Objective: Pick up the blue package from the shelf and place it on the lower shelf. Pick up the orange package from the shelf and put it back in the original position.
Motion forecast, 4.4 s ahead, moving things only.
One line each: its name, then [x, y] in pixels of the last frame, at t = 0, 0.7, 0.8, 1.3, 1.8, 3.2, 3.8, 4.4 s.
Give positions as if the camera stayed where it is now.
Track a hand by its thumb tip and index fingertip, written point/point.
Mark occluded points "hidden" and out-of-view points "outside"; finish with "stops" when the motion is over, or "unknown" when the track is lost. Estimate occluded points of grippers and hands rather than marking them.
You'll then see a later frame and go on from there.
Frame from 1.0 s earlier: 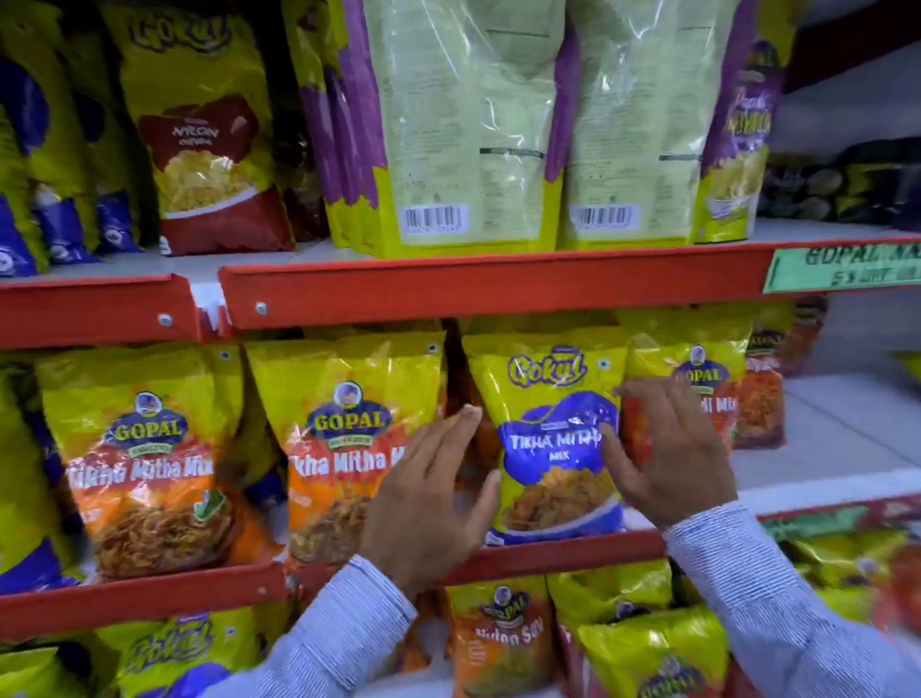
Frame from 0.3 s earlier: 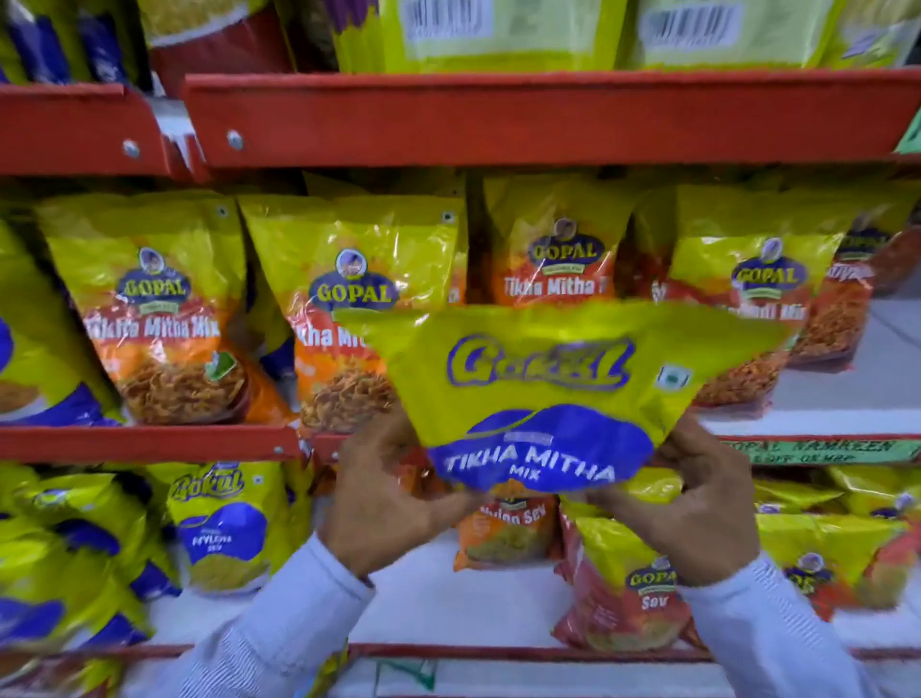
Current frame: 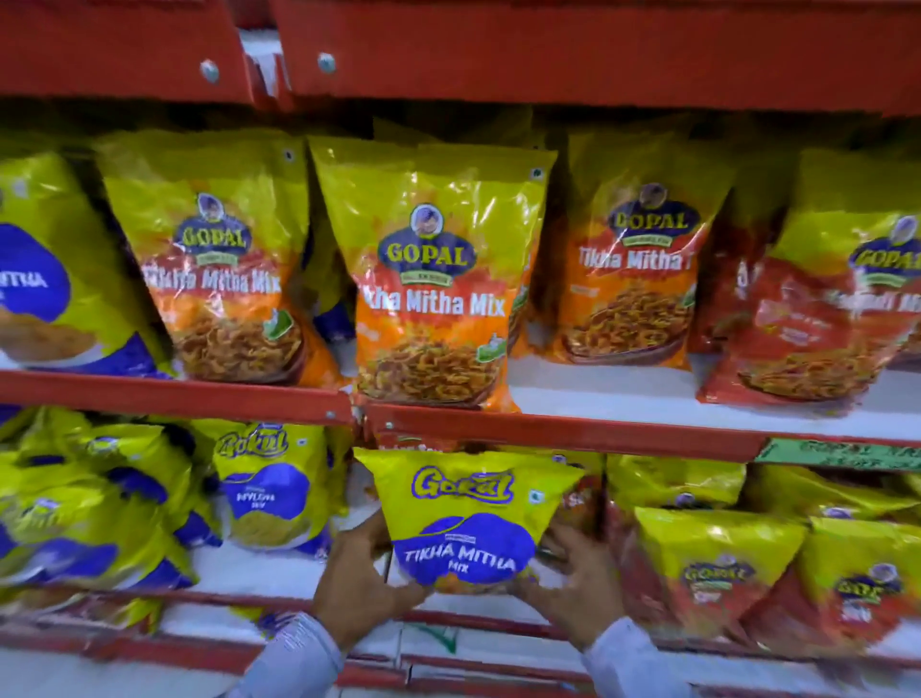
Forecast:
blue and yellow Gokul Tikha Mitha Mix packet: [463, 525] [425, 492] stops
orange and yellow Gopal Tikha Mitha Mix packet: [219, 263] [219, 263] [219, 263] [223, 270] [185, 264] [647, 300] stops
left hand: [437, 585]/[432, 518] [351, 507]/[333, 448] [323, 484]/[304, 419] [204, 349]/[132, 291] [154, 370]/[131, 307] [639, 389]/[599, 339] [611, 223]/[637, 164] [584, 308]/[607, 238]
right hand: [504, 595]/[511, 540] [433, 502]/[442, 453] [384, 461]/[388, 402] [241, 350]/[297, 300] [196, 370]/[232, 291] [700, 375]/[693, 338] [773, 184]/[771, 163] [676, 301]/[737, 216]

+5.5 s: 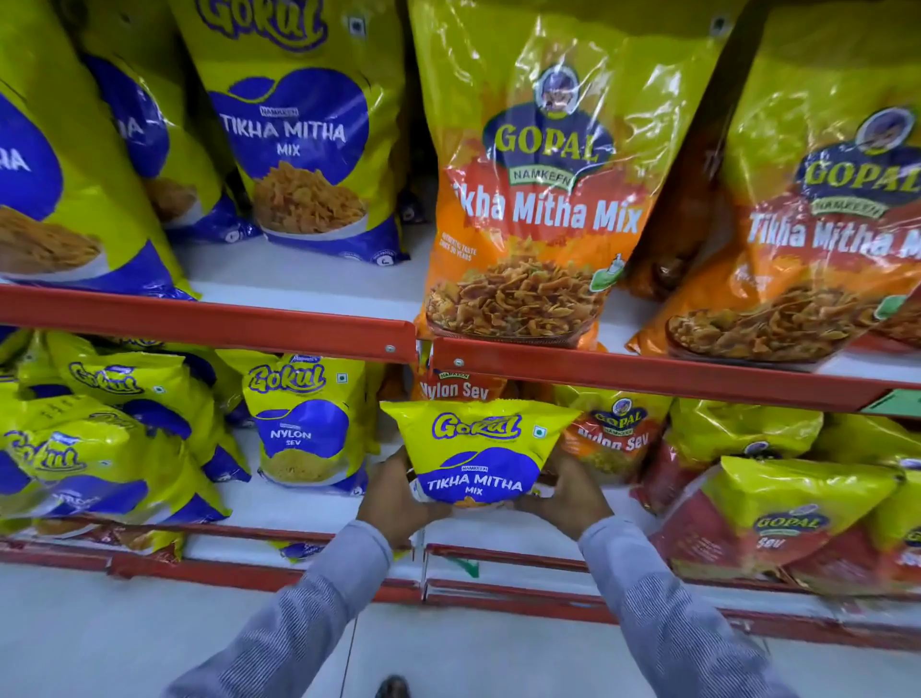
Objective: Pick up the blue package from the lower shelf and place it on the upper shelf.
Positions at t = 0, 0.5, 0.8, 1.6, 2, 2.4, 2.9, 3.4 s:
blue and yellow Gokul Tikha Mitha Mix packet: [475, 458] [442, 344] [237, 211] [252, 152] [275, 171] [278, 164] [264, 161] [264, 161]
left hand: [456, 516]/[442, 462] [398, 467]/[378, 381] [199, 338]/[202, 272] [164, 29]/outside [164, 10]/outside [226, 170]/[216, 79] [479, 260]/[485, 153] [523, 241]/[521, 138]
right hand: [510, 507]/[514, 457] [511, 453]/[523, 362] [310, 323]/[342, 211] [309, 67]/outside [323, 23]/outside [295, 161]/[298, 52] [528, 217]/[584, 116] [633, 232]/[703, 125]

